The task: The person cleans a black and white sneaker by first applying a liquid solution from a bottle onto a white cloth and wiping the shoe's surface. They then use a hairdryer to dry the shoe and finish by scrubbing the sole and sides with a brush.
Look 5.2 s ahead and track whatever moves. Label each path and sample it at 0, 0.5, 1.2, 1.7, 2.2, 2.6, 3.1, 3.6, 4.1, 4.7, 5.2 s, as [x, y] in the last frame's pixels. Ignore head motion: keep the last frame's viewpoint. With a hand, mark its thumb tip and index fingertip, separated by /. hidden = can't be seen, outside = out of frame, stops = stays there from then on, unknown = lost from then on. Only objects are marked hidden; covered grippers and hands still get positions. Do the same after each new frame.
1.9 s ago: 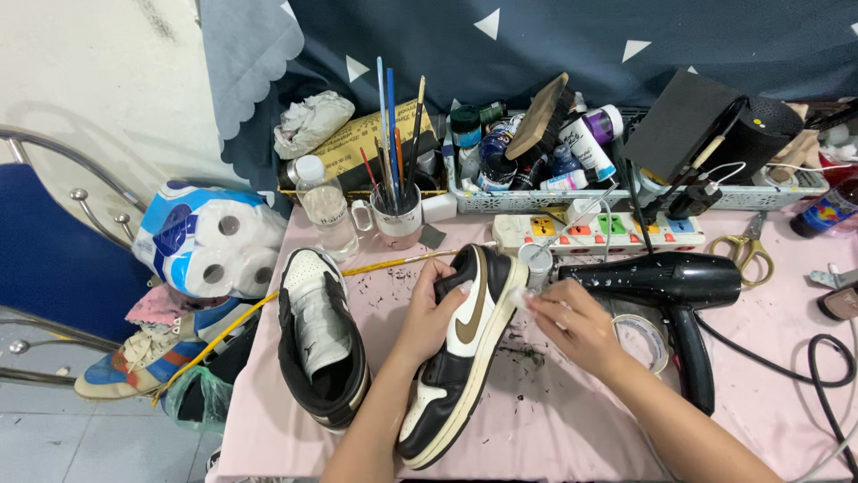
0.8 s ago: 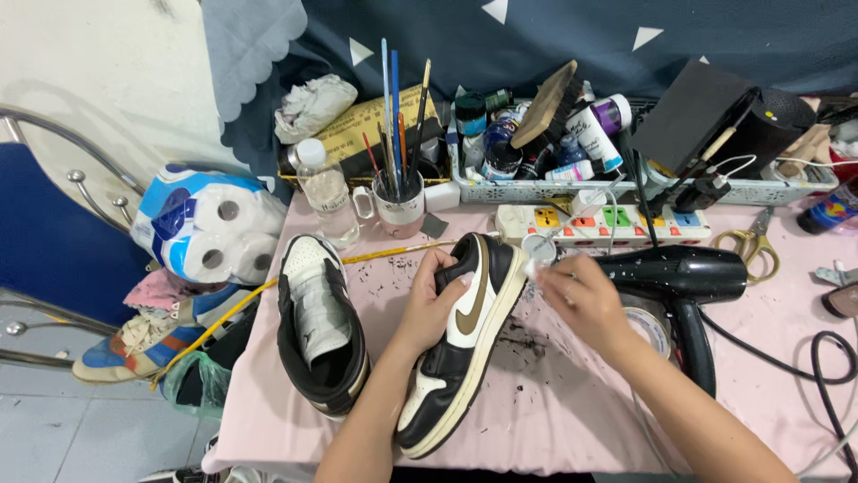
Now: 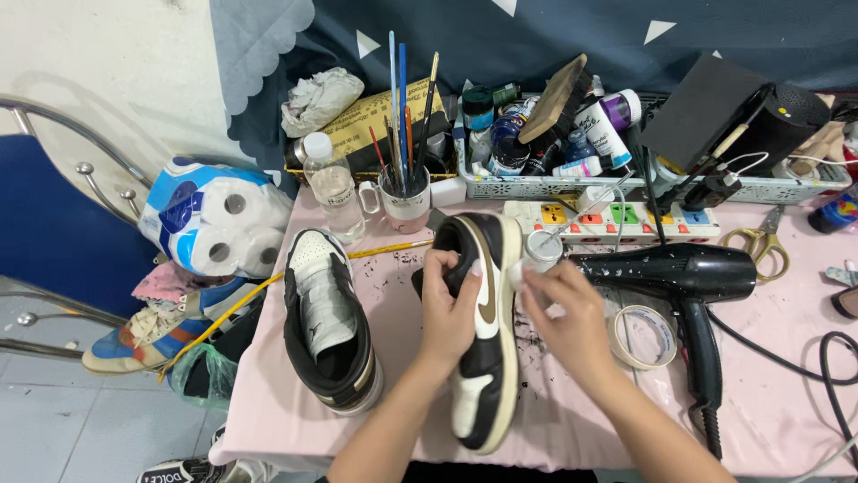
black and white sneaker with brown swoosh: [483, 329] [486, 306] [470, 282] [454, 265] [446, 248] [441, 252] [504, 335] [509, 333] [530, 330] [505, 352] [530, 254]
small white cleaning sponge: [517, 275] [516, 255] [511, 272] [537, 302] [543, 320] [542, 360] [595, 308] [633, 289] [640, 251] [588, 230] [673, 236]
left hand: [475, 273]/[459, 269] [474, 289]/[455, 296] [446, 279]/[426, 286] [419, 265]/[404, 274] [415, 250]/[396, 263] [401, 246]/[388, 257] [492, 302]/[465, 291] [509, 302]/[490, 286] [528, 307]/[506, 288] [535, 278]/[526, 288] [502, 209]/[503, 196]
right hand: [523, 292]/[525, 271] [527, 280]/[528, 258] [513, 293]/[511, 272] [545, 332]/[550, 311] [547, 340]/[555, 322] [551, 379]/[559, 361] [627, 319]/[631, 304] [610, 326]/[631, 328] [672, 254]/[658, 230] [609, 237]/[596, 212] [683, 255]/[704, 228]

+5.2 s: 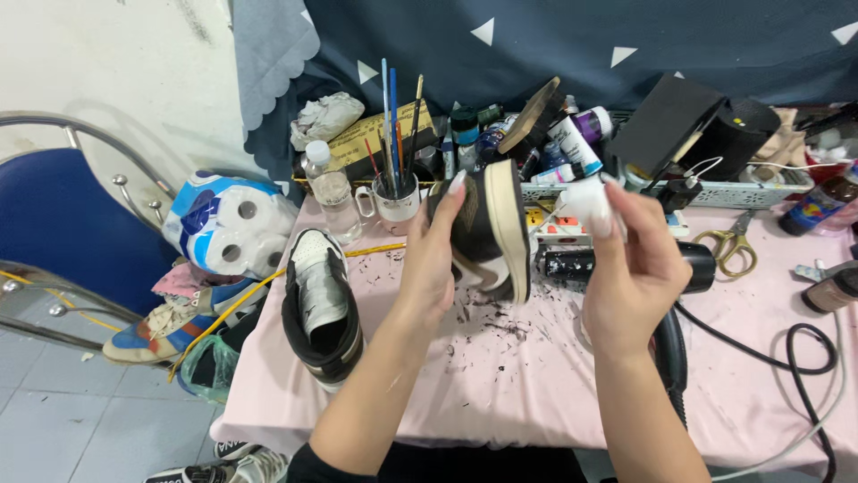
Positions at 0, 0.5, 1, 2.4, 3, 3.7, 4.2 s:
black and white sneaker with brown swoosh: [485, 231] [498, 237] [492, 232] [448, 305] [451, 307] [450, 303] [455, 300]
small white cleaning sponge: [585, 203] [561, 259] [556, 244] [485, 325] [490, 346] [475, 306] [465, 255]
left hand: [458, 190]/[464, 184] [516, 249]/[499, 226] [522, 264]/[502, 234] [470, 364]/[463, 345] [466, 357]/[459, 359] stops
right hand: [593, 217]/[607, 195] [556, 263]/[574, 252] [560, 263]/[572, 254] [487, 346]/[488, 329] [491, 367]/[488, 342] [475, 322]/[471, 303] [465, 268]/[461, 252]

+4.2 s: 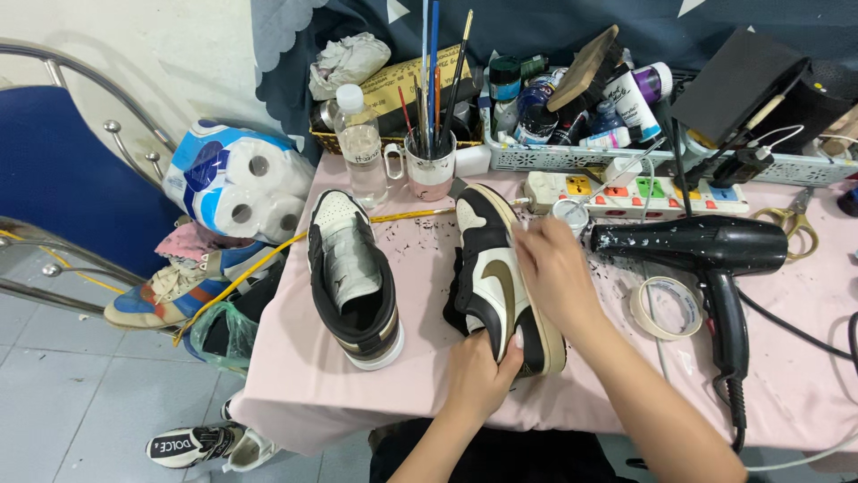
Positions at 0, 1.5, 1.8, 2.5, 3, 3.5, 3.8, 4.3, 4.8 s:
black and white sneaker with brown swoosh: [499, 279] [511, 331] [508, 340] [513, 329] [513, 327] [513, 330] stops
small white cleaning sponge: [517, 231] [685, 333] [663, 338] [567, 342] [527, 355] [579, 326] [582, 329] [606, 296] [608, 277]
left hand: [518, 342]/[504, 347] [466, 394]/[472, 350] [460, 376]/[448, 349] [486, 333]/[460, 330] [486, 332]/[461, 328] [484, 335]/[455, 333] stops
right hand: [517, 245]/[514, 227] [698, 355]/[722, 324] [667, 358]/[674, 328] [556, 365]/[565, 343] [543, 368]/[556, 362] [577, 347]/[585, 344] [591, 344]/[606, 349] [611, 317]/[619, 313] [615, 286]/[621, 278]

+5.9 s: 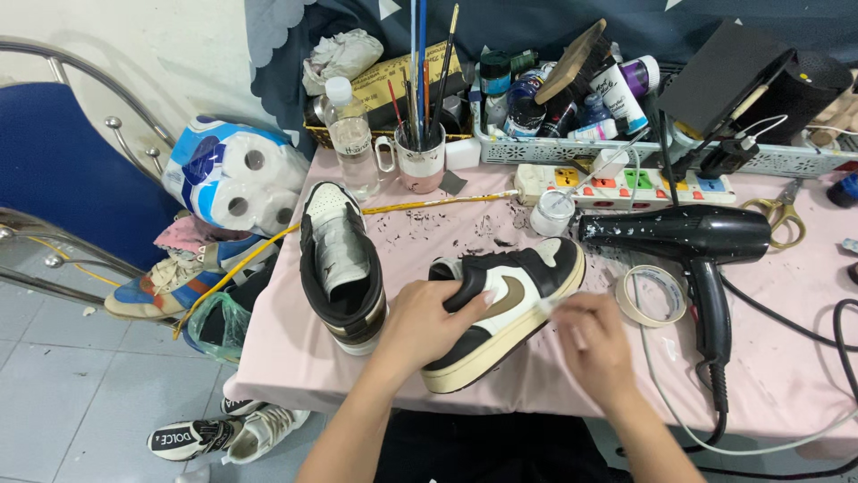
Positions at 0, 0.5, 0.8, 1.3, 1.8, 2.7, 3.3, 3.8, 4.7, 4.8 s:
black and white sneaker with brown swoosh: [501, 306] [519, 308] [522, 308] [523, 308] [514, 311] [500, 321] [499, 321] [510, 313] [541, 268] [546, 246]
small white cleaning sponge: [548, 309] [490, 372] [491, 377] [500, 373] [497, 370] [584, 287] [590, 250] [660, 258] [712, 275] [719, 287]
left hand: [490, 301]/[464, 311] [512, 294]/[488, 302] [517, 293]/[494, 304] [516, 292]/[493, 304] [500, 299]/[479, 309] [477, 323]/[460, 324] [471, 330]/[449, 333] [466, 352]/[435, 345] [483, 311]/[427, 297] [511, 305]/[404, 263]
right hand: [545, 332]/[547, 329] [518, 376]/[517, 369] [520, 378]/[526, 377] [509, 388]/[513, 387] [517, 390]/[517, 372] [594, 298]/[596, 290] [599, 259]/[600, 251] [681, 254]/[652, 248] [668, 282]/[667, 263] [671, 291]/[672, 270]

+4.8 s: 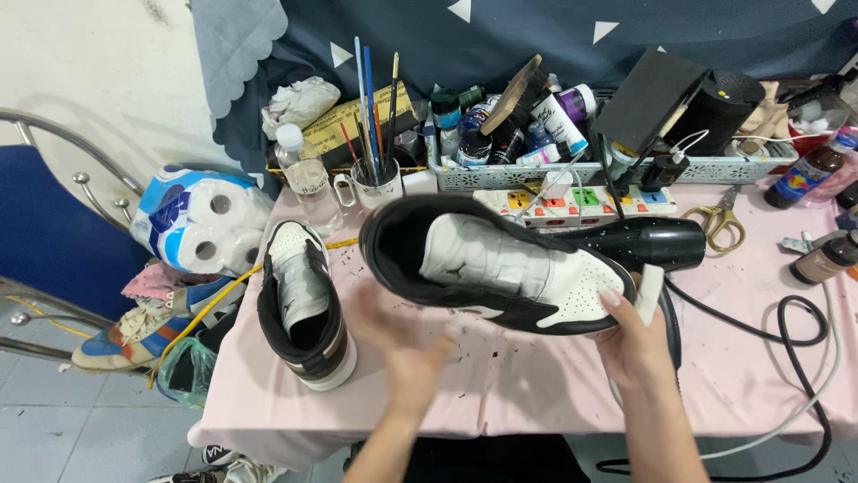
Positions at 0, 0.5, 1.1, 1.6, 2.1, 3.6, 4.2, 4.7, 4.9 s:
black and white sneaker with brown swoosh: [493, 266] [496, 233] [508, 222] [501, 216] [492, 242] [478, 283] [472, 292] stops
small white cleaning sponge: [649, 293] [665, 345] [572, 339] [614, 320] [581, 341] [527, 307] [475, 353] [520, 283] [495, 298]
left hand: [457, 323]/[353, 291] [493, 248]/[456, 210] [506, 226]/[456, 199] [506, 225]/[458, 187] [481, 244]/[475, 222] [435, 283]/[463, 290] [432, 295]/[459, 303] stops
right hand: [607, 300]/[609, 279] [675, 333]/[626, 312] [587, 352]/[587, 336] [593, 339]/[608, 339] [579, 351]/[587, 348] [536, 312]/[536, 303] [499, 355]/[492, 343] [525, 301]/[524, 284] [508, 321]/[510, 301]

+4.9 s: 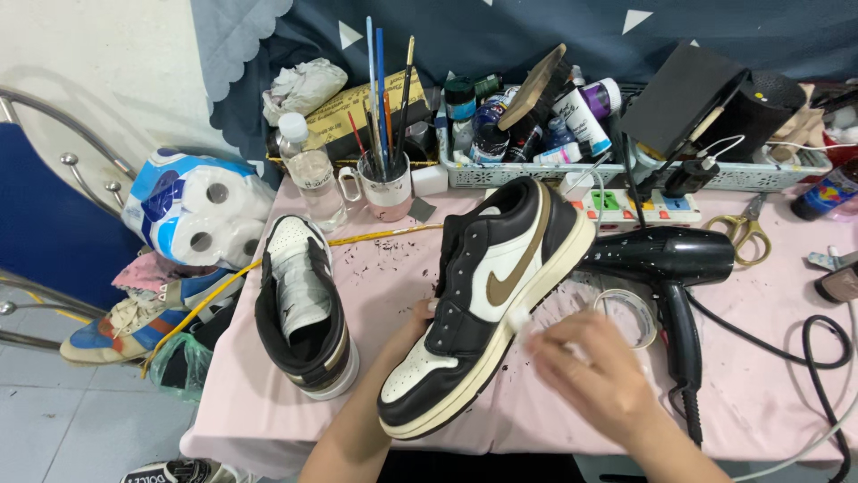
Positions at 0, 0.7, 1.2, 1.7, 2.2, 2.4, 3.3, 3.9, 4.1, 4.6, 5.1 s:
black and white sneaker with brown swoosh: [485, 303] [482, 308] [480, 311] [437, 360] [427, 353] [435, 339] [466, 321] [457, 341] [474, 336] [501, 336] [484, 323]
small white cleaning sponge: [524, 322] [585, 264] [608, 231] [556, 221] [467, 199] stops
black hairdryer: [668, 258] [668, 258] [668, 258] [668, 258] [668, 258] [668, 258] [758, 297] [775, 268] [777, 238] [754, 214] [771, 189]
left hand: [445, 311]/[476, 319] [441, 307]/[474, 313] [439, 308]/[471, 313] [428, 385]/[403, 319] [415, 358]/[405, 316] [411, 339]/[413, 302] [430, 314]/[465, 316] [434, 352]/[426, 298] [441, 400]/[431, 290] [457, 381]/[449, 284] [431, 383]/[438, 303]
right hand: [538, 350]/[544, 331] [574, 290]/[582, 282] [621, 248]/[625, 231] [570, 237]/[572, 215] [524, 207]/[525, 182] [671, 273]/[728, 268] [732, 380]/[753, 350] [750, 347]/[781, 332] [778, 320]/[785, 328] [731, 304]/[741, 282] [774, 282]/[773, 290]

